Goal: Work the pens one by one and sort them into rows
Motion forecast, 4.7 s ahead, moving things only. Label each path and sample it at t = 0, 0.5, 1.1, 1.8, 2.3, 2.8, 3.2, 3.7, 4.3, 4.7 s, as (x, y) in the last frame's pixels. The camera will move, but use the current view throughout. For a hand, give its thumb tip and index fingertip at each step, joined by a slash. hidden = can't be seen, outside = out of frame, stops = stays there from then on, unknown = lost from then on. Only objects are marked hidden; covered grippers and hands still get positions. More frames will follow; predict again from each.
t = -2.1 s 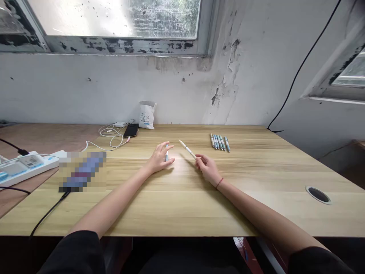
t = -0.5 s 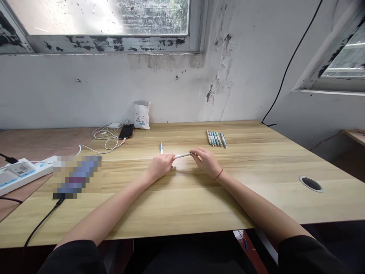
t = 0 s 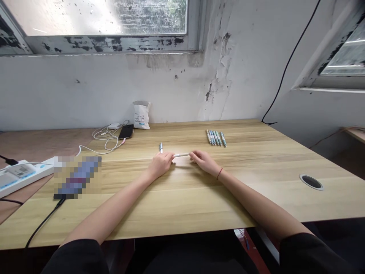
right hand: (191, 154)/(189, 157) (191, 155)/(191, 155) (192, 154)/(190, 153) (197, 151)/(197, 151) (197, 153)/(196, 152) (195, 153)/(194, 152) (195, 153)/(194, 152) (195, 153)/(194, 152) (194, 154)/(193, 153) (191, 156)/(190, 154)

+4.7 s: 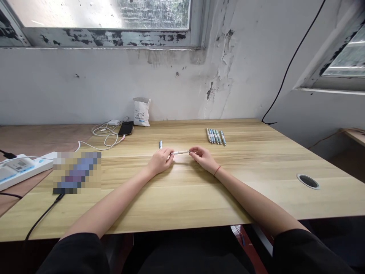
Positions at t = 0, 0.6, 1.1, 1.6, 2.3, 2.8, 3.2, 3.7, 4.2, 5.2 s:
white pen: (178, 153) (179, 154) (179, 153) (179, 153) (180, 154) (232, 137) (226, 138) (223, 137) stops
blue and white pen: (160, 145) (160, 145) (160, 145) (160, 145) (160, 145) (160, 145) (160, 145) (160, 145) (160, 142) (184, 150)
left hand: (173, 155)/(174, 154) (174, 156)/(175, 154) (174, 154)/(174, 153) (174, 155)/(175, 154) (174, 155)/(176, 153) (170, 153)/(174, 149) (171, 154)/(175, 153) (169, 152)/(172, 150) (167, 150)/(167, 148) (180, 152)/(178, 151)
right hand: (191, 153)/(189, 152) (191, 152)/(190, 157) (191, 152)/(191, 157) (189, 156)/(190, 154) (190, 156)/(189, 160) (235, 138)/(233, 143) (229, 142)/(230, 142) (226, 142)/(225, 143) (208, 145)/(218, 134) (197, 155)/(195, 148)

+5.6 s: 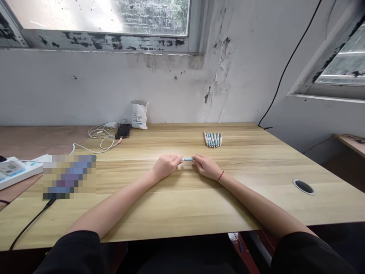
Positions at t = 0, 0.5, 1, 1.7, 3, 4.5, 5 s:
left hand: (181, 163)/(181, 160) (183, 162)/(182, 161) (184, 160)/(184, 161) (179, 164)/(188, 159) (185, 165)/(189, 160) (183, 166)/(186, 164) (183, 165)/(189, 161)

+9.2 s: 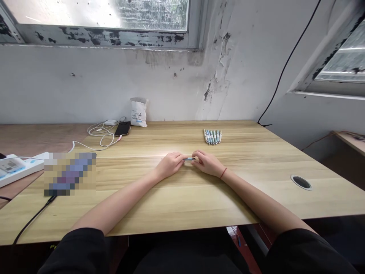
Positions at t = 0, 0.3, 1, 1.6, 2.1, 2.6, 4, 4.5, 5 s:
blue and white pen: (187, 159) (187, 159) (186, 157) (187, 159) (233, 138) (223, 138) stops
left hand: (184, 162)/(189, 160) (184, 162)/(188, 159) (182, 159)/(183, 158) (183, 160)/(184, 158) (183, 162)/(188, 159) (183, 162)/(187, 162) (181, 150)/(178, 154) (181, 150)/(178, 155) (179, 151)/(179, 151)
right hand: (194, 162)/(193, 159) (194, 161)/(193, 162) (198, 157)/(196, 161) (195, 161)/(196, 165) (236, 140)/(234, 146) (223, 142)/(224, 144) (185, 148)/(184, 149) (134, 204)/(126, 186) (172, 152)/(168, 145)

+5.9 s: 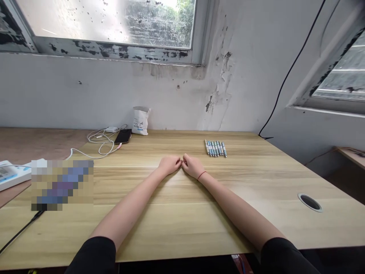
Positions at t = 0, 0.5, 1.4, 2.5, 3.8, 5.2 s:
bunch of blue and white pens: (215, 148) (215, 148) (215, 148) (201, 149) (185, 177) (182, 175)
left hand: (181, 161)/(178, 165) (181, 161)/(178, 164) (181, 160)/(178, 165) (181, 161)/(178, 166) (179, 157)/(177, 151) (183, 159)/(184, 160)
right hand: (183, 161)/(184, 162) (183, 161)/(184, 162) (191, 152)/(191, 154) (203, 155)/(204, 148) (183, 170)/(178, 157) (187, 167)/(185, 162)

